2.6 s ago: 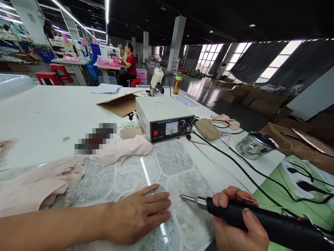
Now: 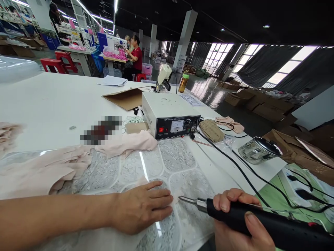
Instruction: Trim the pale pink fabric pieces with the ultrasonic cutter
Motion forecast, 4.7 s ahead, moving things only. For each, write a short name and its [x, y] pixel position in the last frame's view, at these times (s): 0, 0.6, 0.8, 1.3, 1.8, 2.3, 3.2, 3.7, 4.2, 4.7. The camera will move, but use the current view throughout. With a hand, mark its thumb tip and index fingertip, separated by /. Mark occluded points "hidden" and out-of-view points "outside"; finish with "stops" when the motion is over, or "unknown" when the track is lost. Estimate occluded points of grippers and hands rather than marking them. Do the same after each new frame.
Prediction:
black handheld ultrasonic cutter: [254, 220] [252, 221] [251, 221] [253, 221] [261, 227] [264, 225] [269, 230] [260, 230] [261, 231] [275, 229]
sheer pale pink fabric piece: [125, 240] [125, 241] [125, 240] [125, 240] [123, 241] [125, 238] [124, 240] outside [113, 245] [131, 223]
left hand: [160, 218]/[172, 213] [160, 219]/[171, 212] [160, 218]/[171, 212] [161, 218]/[171, 212] [160, 218]/[171, 213] [161, 218]/[174, 213] [159, 218]/[174, 214] [143, 224]/[161, 219] [153, 212]/[162, 210] [156, 210]/[168, 205]
right hand: [245, 210]/[240, 202] [242, 212]/[235, 202] [242, 213]/[235, 203] [241, 210]/[236, 203] [244, 214]/[239, 204] [242, 210]/[239, 202] [246, 215]/[242, 205] [241, 215]/[242, 205] [238, 210]/[237, 201] [241, 203]/[240, 197]

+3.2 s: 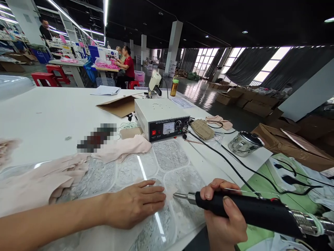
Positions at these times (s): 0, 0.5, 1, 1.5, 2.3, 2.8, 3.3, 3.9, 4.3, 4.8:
black handheld ultrasonic cutter: [243, 207] [237, 208] [237, 208] [248, 206] [242, 200] [236, 208] [222, 207] [218, 207] [214, 205] [210, 208]
sheer pale pink fabric piece: [123, 235] [107, 250] [113, 241] [130, 220] [133, 214] [129, 221] [129, 223] [129, 223] [127, 226] [128, 229]
left hand: [155, 212]/[169, 208] [141, 220]/[158, 214] [149, 208]/[158, 207] [152, 207]/[164, 201] [152, 209]/[163, 203] [152, 209]/[164, 206] [153, 212]/[162, 210] [153, 212]/[162, 211] [154, 213]/[160, 213] [151, 212]/[157, 212]
right hand: [226, 198]/[223, 190] [223, 198]/[223, 191] [220, 194]/[219, 187] [222, 188]/[221, 183] [221, 187]/[221, 181] [222, 198]/[218, 187] [212, 198]/[208, 187] [208, 199]/[204, 189] [204, 198]/[202, 192] [200, 199]/[198, 195]

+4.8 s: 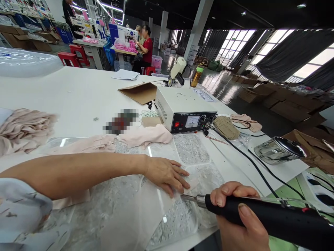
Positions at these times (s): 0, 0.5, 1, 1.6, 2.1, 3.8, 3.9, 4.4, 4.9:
black handheld ultrasonic cutter: [255, 214] [251, 216] [272, 224] outside outside [261, 211] [262, 210] [258, 204] [258, 204]
sheer pale pink fabric piece: [150, 208] [149, 209] [150, 210] [138, 217] [155, 218] [163, 206] stops
left hand: [172, 199]/[178, 200] [171, 199]/[178, 200] [176, 197]/[184, 192] [163, 209]/[175, 208] [168, 215]/[187, 205] [168, 197]/[175, 200] [169, 197]/[175, 200] stops
right hand: [240, 202]/[237, 197] [240, 207]/[234, 200] [259, 212]/[256, 203] [286, 242]/[278, 228] [296, 248]/[285, 231] [248, 201]/[241, 191] [250, 199]/[244, 189] [249, 192]/[245, 185] [247, 192]/[246, 186]

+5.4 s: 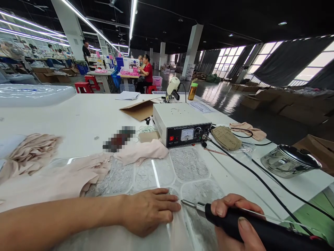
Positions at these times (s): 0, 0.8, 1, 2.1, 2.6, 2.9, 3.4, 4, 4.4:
black handheld ultrasonic cutter: [255, 229] outside outside outside outside [274, 249] [273, 247] outside outside
sheer pale pink fabric piece: [154, 237] [155, 241] [154, 241] [157, 242] [156, 241] [156, 241] [154, 242] [150, 244] [146, 242]
left hand: [162, 223]/[168, 226] [164, 225]/[170, 228] [164, 224]/[169, 226] [166, 225]/[186, 224] [163, 225]/[184, 225] stops
right hand: [241, 214]/[239, 208] [263, 236]/[254, 226] [258, 236]/[248, 224] [269, 250]/[254, 235] [256, 232]/[248, 221] [254, 227]/[248, 219] [248, 224]/[244, 220] [263, 238]/[254, 231] [259, 239]/[253, 232]

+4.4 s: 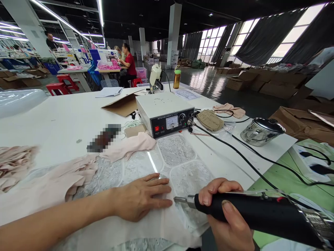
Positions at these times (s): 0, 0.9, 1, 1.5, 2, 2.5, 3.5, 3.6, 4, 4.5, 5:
black handheld ultrasonic cutter: [246, 211] [266, 218] [266, 220] [265, 228] [264, 226] [251, 217] [257, 225] [257, 226] [258, 230] [264, 237] [263, 238]
sheer pale pink fabric piece: [138, 227] [127, 221] [127, 222] [127, 224] [125, 226] [124, 225] [126, 212] [125, 213] [123, 215] [126, 208] [126, 206]
left hand: [154, 205]/[172, 205] [156, 216]/[170, 201] [157, 215]/[170, 201] [164, 228]/[177, 210] [164, 230]/[177, 213] [164, 230]/[174, 214] [156, 214]/[169, 210] [156, 215]/[169, 212] [155, 221]/[167, 219] [161, 239]/[171, 223] [164, 241]/[172, 219]
right hand: [226, 200]/[223, 196] [243, 204]/[233, 198] [244, 208]/[233, 199] [246, 216]/[235, 206] [247, 214]/[239, 205] [232, 205]/[225, 197] [237, 213]/[229, 204] [238, 215]/[229, 205] [243, 219]/[234, 208] [244, 224]/[236, 212] [245, 223]/[237, 212]

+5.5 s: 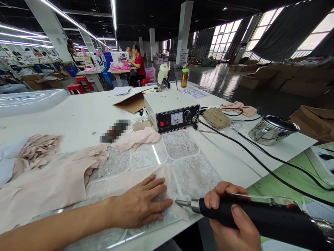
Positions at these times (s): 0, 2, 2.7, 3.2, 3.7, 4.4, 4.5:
black handheld ultrasonic cutter: [249, 215] hidden hidden [244, 226] [246, 223] [244, 216] [245, 215]
left hand: [163, 219]/[172, 204] [160, 229]/[172, 209] [162, 234]/[173, 212] [162, 236]/[173, 212] [159, 237]/[174, 213] [157, 236]/[175, 212] [157, 235]/[175, 212]

